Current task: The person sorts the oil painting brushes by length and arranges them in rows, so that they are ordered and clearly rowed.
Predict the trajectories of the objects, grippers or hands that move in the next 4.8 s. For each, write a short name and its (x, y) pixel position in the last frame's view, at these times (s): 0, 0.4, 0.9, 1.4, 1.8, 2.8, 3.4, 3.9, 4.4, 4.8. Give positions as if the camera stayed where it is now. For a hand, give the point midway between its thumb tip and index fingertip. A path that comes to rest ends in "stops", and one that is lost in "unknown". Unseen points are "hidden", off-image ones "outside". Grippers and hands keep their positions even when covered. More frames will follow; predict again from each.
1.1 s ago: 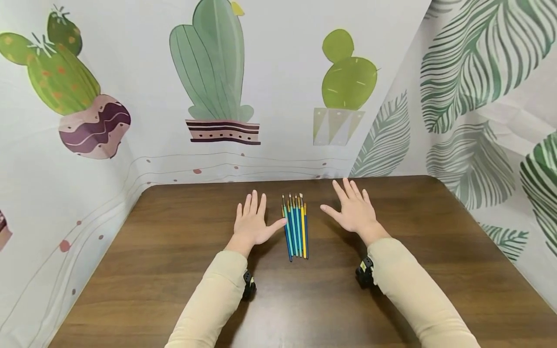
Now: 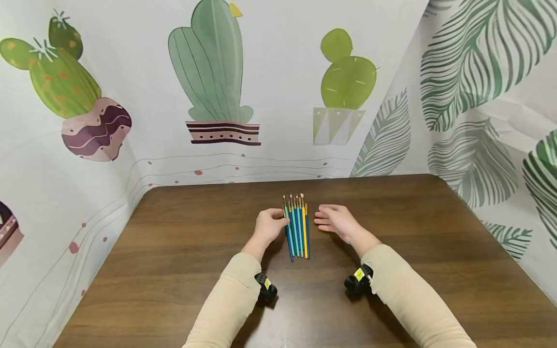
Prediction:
dark blue paintbrush: (307, 231) (307, 231) (307, 231) (306, 230) (307, 230) (312, 226) (321, 220) (326, 217) (332, 211) (335, 206)
right hand: (322, 207) (316, 208) (313, 208) (307, 211) (304, 214) (311, 210) (321, 206) (326, 204) (331, 201) (336, 198)

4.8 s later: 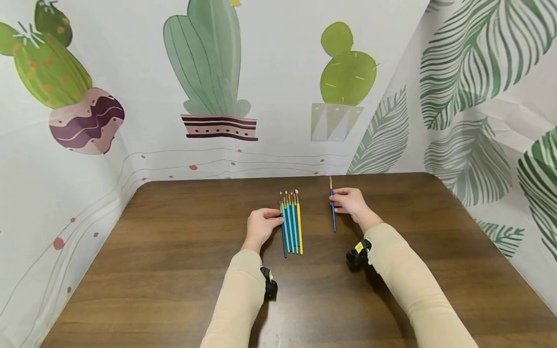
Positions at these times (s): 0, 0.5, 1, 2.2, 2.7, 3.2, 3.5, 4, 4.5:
dark blue paintbrush: (332, 204) (337, 201) (343, 199) stops
right hand: (333, 195) (338, 191) (343, 189) (345, 189) (344, 190) (344, 190) (346, 187) (352, 183) (352, 183)

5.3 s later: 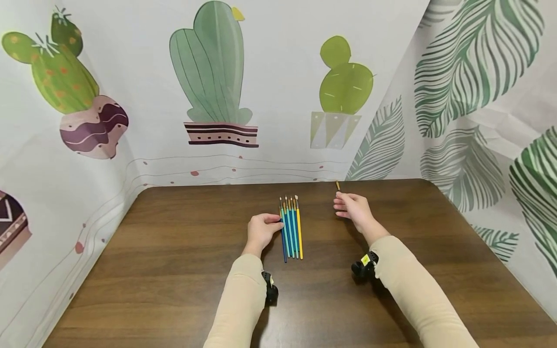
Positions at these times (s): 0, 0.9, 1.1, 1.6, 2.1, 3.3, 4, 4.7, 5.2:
long yellow paintbrush: (299, 229) (299, 229) (299, 229) (299, 229) (300, 229) (299, 230) (305, 229) (313, 231) (322, 234)
right hand: (339, 194) (317, 203) (312, 204) (306, 206) (304, 206) (295, 209) (299, 205) (308, 206) (316, 208)

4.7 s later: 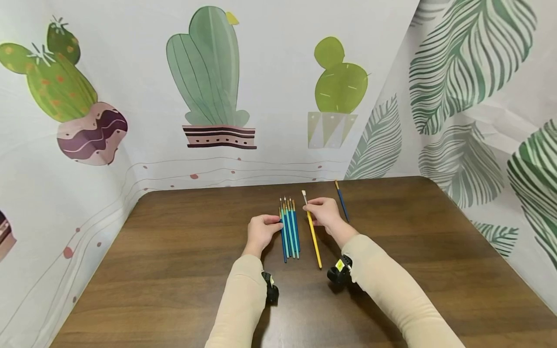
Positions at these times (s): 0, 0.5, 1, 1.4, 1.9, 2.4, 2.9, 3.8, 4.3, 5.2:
long yellow paintbrush: (312, 230) (321, 233) (331, 236) (339, 240) (354, 247) (361, 253) (364, 260) (365, 267) stops
right hand: (307, 205) (314, 208) (325, 210) (333, 212) (348, 217) (356, 224) (356, 231) (355, 238) (354, 239) (357, 233)

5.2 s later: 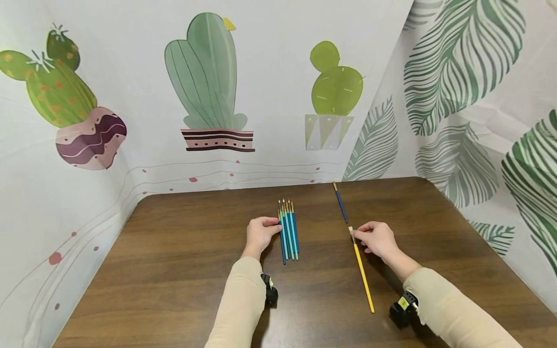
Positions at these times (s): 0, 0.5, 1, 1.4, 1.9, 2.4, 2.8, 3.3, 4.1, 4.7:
right hand: (356, 233) (347, 221) (333, 217) (325, 214) (316, 213) (308, 212) (302, 212) (299, 212) (293, 221) (294, 219)

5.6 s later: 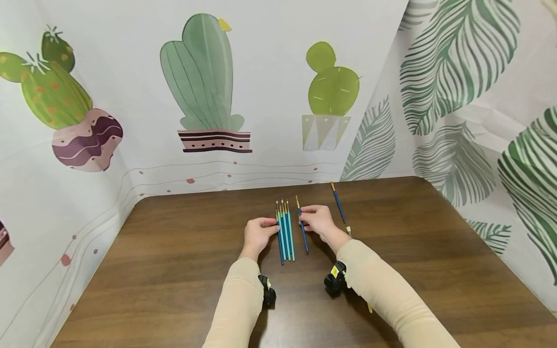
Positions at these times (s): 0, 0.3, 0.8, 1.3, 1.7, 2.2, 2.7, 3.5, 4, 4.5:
dark blue paintbrush: (302, 224) (307, 223) (312, 218) (323, 211) (333, 206) (340, 202) stops
right hand: (301, 214) (306, 212) (312, 208) (323, 202) (333, 198) (341, 194) stops

